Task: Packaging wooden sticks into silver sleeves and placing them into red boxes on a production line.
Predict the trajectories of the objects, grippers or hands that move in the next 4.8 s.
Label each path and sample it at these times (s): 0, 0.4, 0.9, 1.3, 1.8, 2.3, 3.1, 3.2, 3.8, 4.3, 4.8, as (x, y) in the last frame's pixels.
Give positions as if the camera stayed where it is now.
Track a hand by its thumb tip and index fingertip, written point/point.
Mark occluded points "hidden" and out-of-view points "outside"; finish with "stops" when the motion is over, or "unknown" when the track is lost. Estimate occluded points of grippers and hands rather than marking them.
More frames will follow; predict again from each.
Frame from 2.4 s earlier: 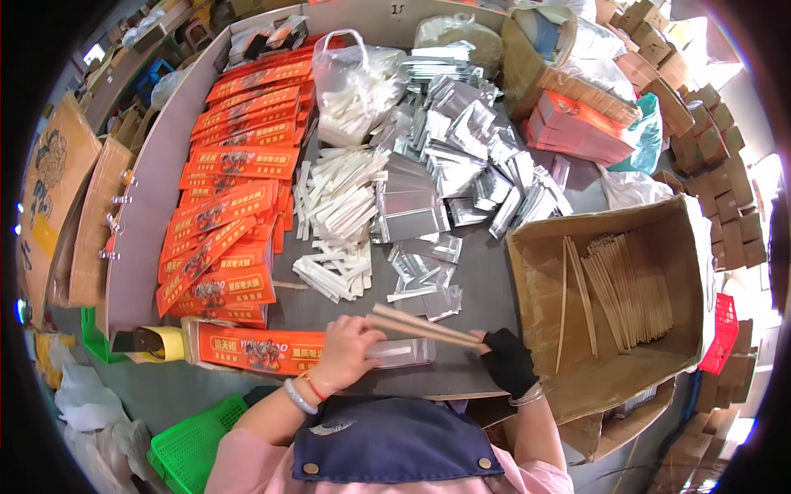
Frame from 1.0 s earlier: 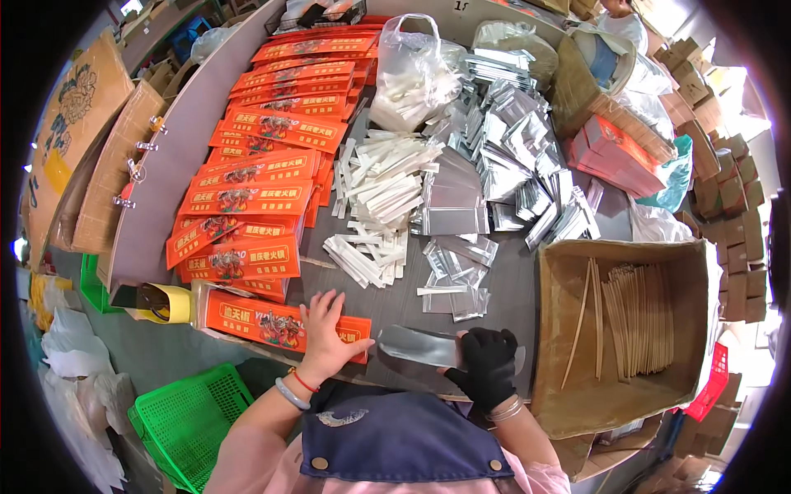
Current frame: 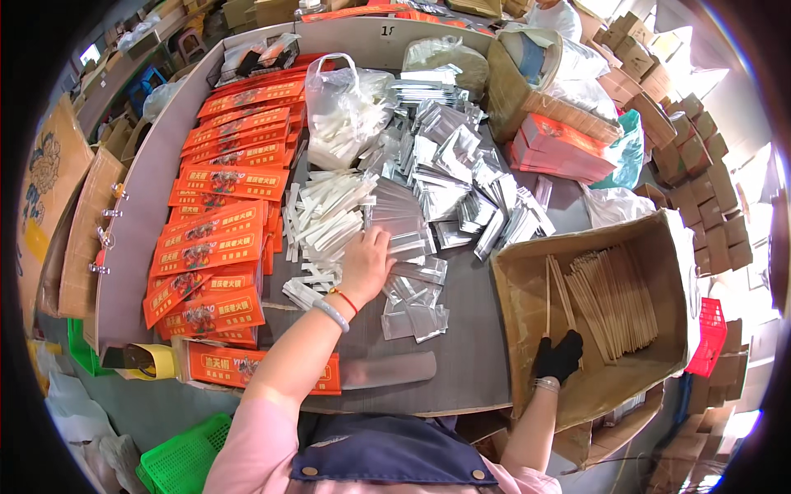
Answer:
flat metal guide blade: (388, 369) (388, 369) (388, 369) (388, 369) (388, 369) (385, 354) (361, 372) (389, 373) stops
red printed sleeve: (257, 368) (257, 368) (258, 372) (261, 371) (276, 369) (209, 251) stops
pair of wooden chopsticks: (556, 300) (563, 299) (553, 294) (415, 371) hidden hidden hidden hidden hidden hidden hidden
bunch of wooden chopsticks: hidden hidden hidden hidden hidden hidden hidden hidden (587, 300) (573, 302) (546, 310)
silver foil packet: hidden (422, 300) (384, 372) (379, 371) hidden hidden hidden hidden hidden hidden hidden
white wrapped toothpick: hidden hidden hidden hidden hidden hidden hidden hidden (305, 289) (320, 293) (351, 304)
left hand: (391, 260)/(389, 248) (399, 314)/(391, 304) (360, 383)/(362, 366) (338, 395)/(334, 357) (359, 384)/(369, 351) (318, 359)/(294, 321) (345, 364)/(323, 325) (337, 333)/(330, 304) (300, 295)/(296, 292) (311, 300)/(311, 293) (346, 312)/(347, 304)
right hand: (552, 336)/(567, 333) (557, 333)/(560, 332) (561, 333)/(569, 330) (449, 373)/(447, 364) (373, 382)/(377, 353) (419, 376)/(432, 343) (373, 379)/(378, 339) (439, 334)/(459, 300) (600, 307)/(614, 307) (592, 302)/(604, 311) (568, 309)/(583, 323)

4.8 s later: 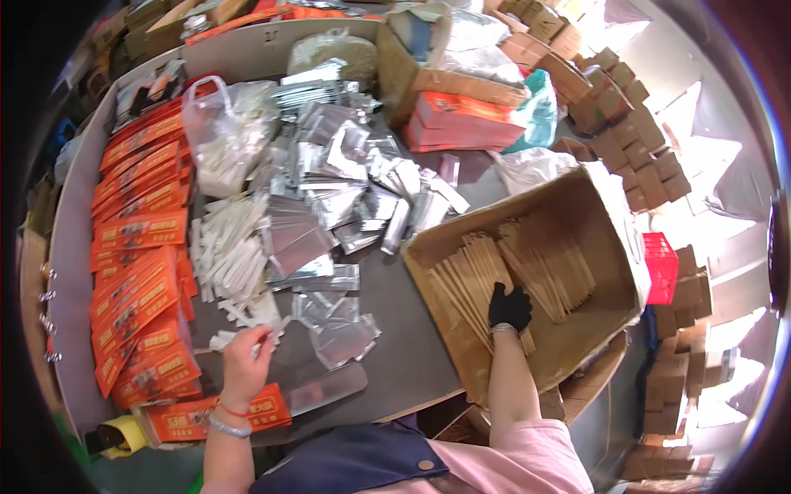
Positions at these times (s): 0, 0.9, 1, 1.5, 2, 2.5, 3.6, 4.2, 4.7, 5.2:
red printed sleeve: (219, 416) (219, 416) (219, 416) (219, 416) (219, 416) (219, 416) (238, 415) (133, 343) stops
bunch of wooden chopsticks: (480, 287) (478, 297) (478, 299) (480, 299) (477, 306) stops
pair of wooden chopsticks: hidden hidden hidden hidden (383, 316) (450, 334) hidden hidden hidden hidden
silver foil packet: hidden hidden hidden hidden (333, 294) (342, 359) hidden hidden hidden hidden
white wrapped toothpick: (274, 331) hidden hidden hidden hidden (330, 363) hidden hidden hidden hidden
left hand: (272, 340)/(271, 331) (317, 330)/(318, 321) (319, 333)/(319, 326) (329, 327)/(329, 319) (314, 311)/(309, 298) (323, 373)/(318, 365) (317, 413)/(325, 390) (292, 402)/(249, 370) (256, 354)/(248, 332) (290, 354)/(287, 351)
right hand: (502, 281)/(522, 291) (465, 342)/(476, 334) (467, 341)/(476, 335) (470, 340)/(475, 340) (403, 355)/(403, 348) (409, 342)/(406, 335) (338, 411)/(334, 374) (370, 406)/(365, 372) (335, 372)/(330, 345) (451, 331)/(464, 323)

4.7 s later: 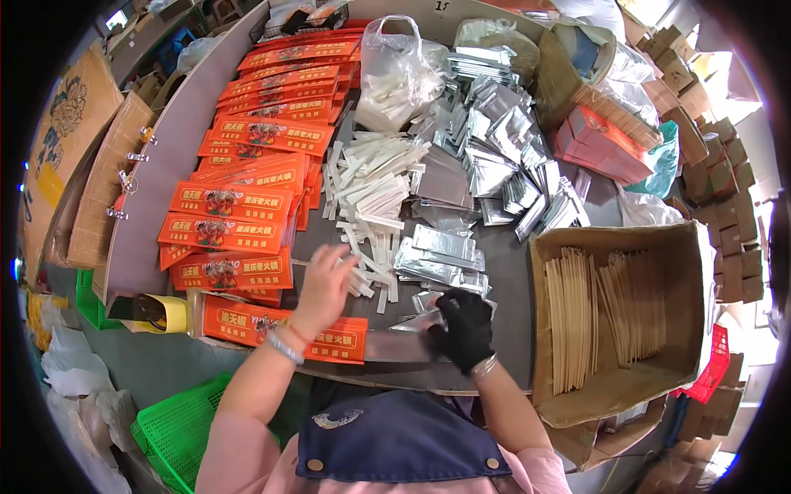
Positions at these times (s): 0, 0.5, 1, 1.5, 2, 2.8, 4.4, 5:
flat metal guide blade: (402, 347) (422, 342) stops
red printed sleeve: (279, 331) (279, 331) (279, 331) (279, 331) (279, 331) (303, 333) (217, 263) (217, 263)
pair of wooden chopsticks: hidden hidden hidden hidden (546, 311) (420, 340) hidden hidden
silver foil packet: hidden hidden (431, 294) (441, 314) (424, 293) (407, 342) hidden hidden
silver foil packet: hidden hidden hidden hidden hidden (425, 299) (425, 299) (409, 344)
white wrapped toothpick: hidden (404, 293) (411, 302) (418, 311) (420, 299) (407, 334) hidden hidden
left hand: (352, 287)/(354, 262) (388, 298)/(386, 293) (411, 310)/(412, 287) (407, 318)/(401, 306) (406, 305)/(399, 299) (387, 361)/(397, 322) (383, 283)/(380, 276) (385, 351)/(387, 336)
right hand: (424, 330)/(432, 301) (539, 331)/(553, 327) (546, 351)/(552, 354) (558, 352)/(566, 343) (518, 334)/(516, 325) (430, 351)/(433, 333) (553, 356)/(563, 355) (547, 351)/(552, 345)

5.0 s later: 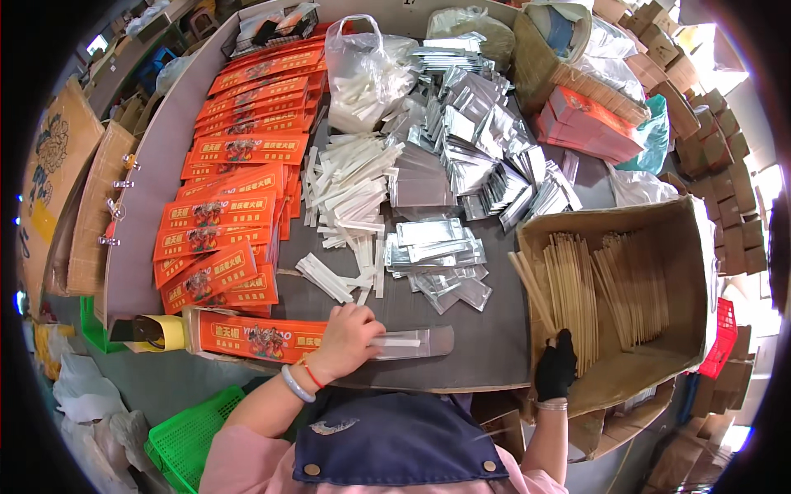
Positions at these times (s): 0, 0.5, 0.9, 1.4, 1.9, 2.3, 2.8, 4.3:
flat metal guide blade: (412, 343) (412, 343) (396, 339) (403, 342) (403, 343) (403, 343) (403, 343) (420, 310)
red printed sleeve: (272, 340) (291, 341) (266, 331) (219, 217) stops
red printed sleeve: hidden hidden hidden (273, 341) (269, 339) (269, 339) (269, 339) (234, 249)
pair of wooden chopsticks: (535, 296) (408, 334) hidden hidden hidden hidden hidden hidden
left hand: (377, 353)/(377, 338) (373, 362)/(374, 320) (354, 344)/(365, 336) (360, 347)/(323, 304) (352, 292)/(351, 282) (415, 249)/(412, 242) (424, 250)/(417, 232) (301, 287)/(301, 266)
right hand: (543, 341)/(548, 336) (436, 338)/(436, 327) (410, 358)/(423, 319) (427, 363)/(442, 326) (474, 329)/(493, 309) (551, 342)/(558, 340) (569, 332)/(566, 327) (434, 349)/(454, 313)

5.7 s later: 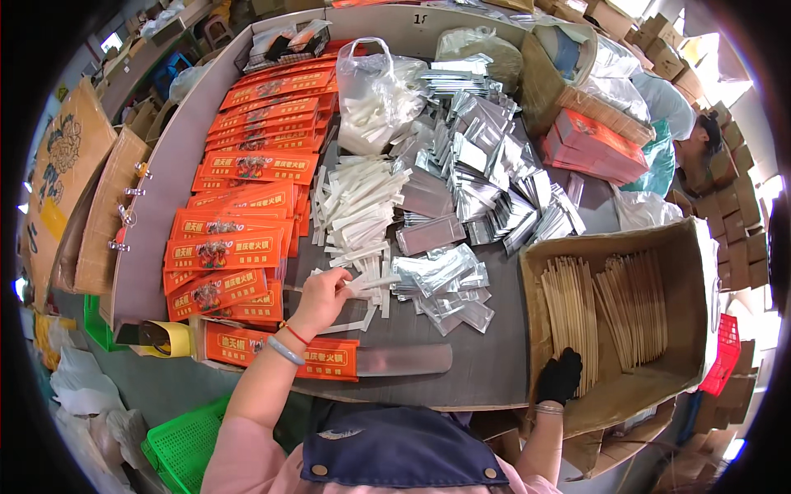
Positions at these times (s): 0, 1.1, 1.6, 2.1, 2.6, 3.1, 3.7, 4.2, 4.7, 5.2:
flat metal guide blade: (405, 359) (405, 359) (405, 359) (400, 357) (406, 349) (377, 362) (405, 361) stops
red printed sleeve: (278, 352) (278, 352) (279, 354) (294, 354) (217, 263) stops
pair of wooden chopsticks: hidden (493, 313) (415, 359) hidden hidden hidden hidden hidden hidden hidden
pair of wooden chopsticks: hidden hidden hidden hidden hidden hidden hidden hidden (558, 301) (431, 366)
silver foil packet: hidden (430, 306) (398, 360) hidden hidden hidden hidden hidden hidden hidden
silver foil packet: hidden hidden hidden hidden hidden hidden hidden (441, 282) (427, 302) (395, 360)
white wrapped toothpick: (374, 283) (425, 303) hidden hidden hidden hidden hidden hidden hidden hidden
left hand: (348, 288)/(345, 281) (418, 320)/(412, 309) (364, 377)/(362, 343) (380, 369)/(395, 347) (360, 358)/(328, 316) (363, 339)/(351, 306) (410, 285)/(410, 274) (422, 293)/(419, 287) (412, 300)/(411, 300) (363, 380)/(363, 346)
right hand: (555, 358)/(561, 358) (521, 340)/(520, 334) (456, 369)/(453, 354) (394, 378)/(407, 342) (432, 374)/(448, 341) (398, 378)/(406, 344) (549, 354)/(558, 353) (561, 349)/(565, 349) (550, 338)/(548, 332) (455, 369)/(453, 356)

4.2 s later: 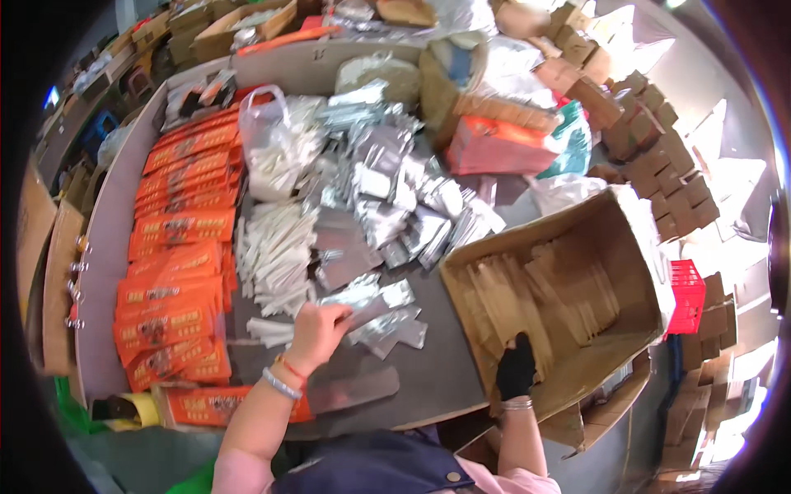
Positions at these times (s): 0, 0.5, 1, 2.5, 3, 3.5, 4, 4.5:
red printed sleeve: (236, 405) (236, 405) (237, 404) (162, 320) stops
red printed sleeve: hidden hidden hidden (237, 408) (236, 410) (236, 410) (238, 408) (257, 405)
pair of wooden chopsticks: hidden (488, 301) (382, 390) hidden hidden hidden hidden hidden
pair of wooden chopsticks: hidden hidden hidden hidden hidden (485, 312) (387, 393) hidden
silver foil packet: (367, 310) (360, 331) (344, 393) hidden hidden hidden hidden hidden
silver foil packet: hidden hidden (359, 323) (359, 323) (359, 323) (361, 328) (353, 392) hidden
white wrapped toothpick: hidden hidden (285, 371) (285, 371) (294, 372) (320, 381) (348, 390) hidden
left hand: (353, 324)/(348, 319) (345, 332)/(344, 333) (321, 417)/(311, 385) (318, 401)/(275, 368) (289, 378)/(283, 370) (342, 330)/(338, 322) (324, 412)/(315, 386) (335, 405)/(336, 375)
right hand: (506, 343)/(511, 342) (489, 337)/(486, 332) (406, 387)/(400, 376) (388, 404)/(389, 369) (429, 363)/(442, 344) (505, 356)/(512, 349) (432, 387)/(423, 375) (345, 404)/(349, 379)

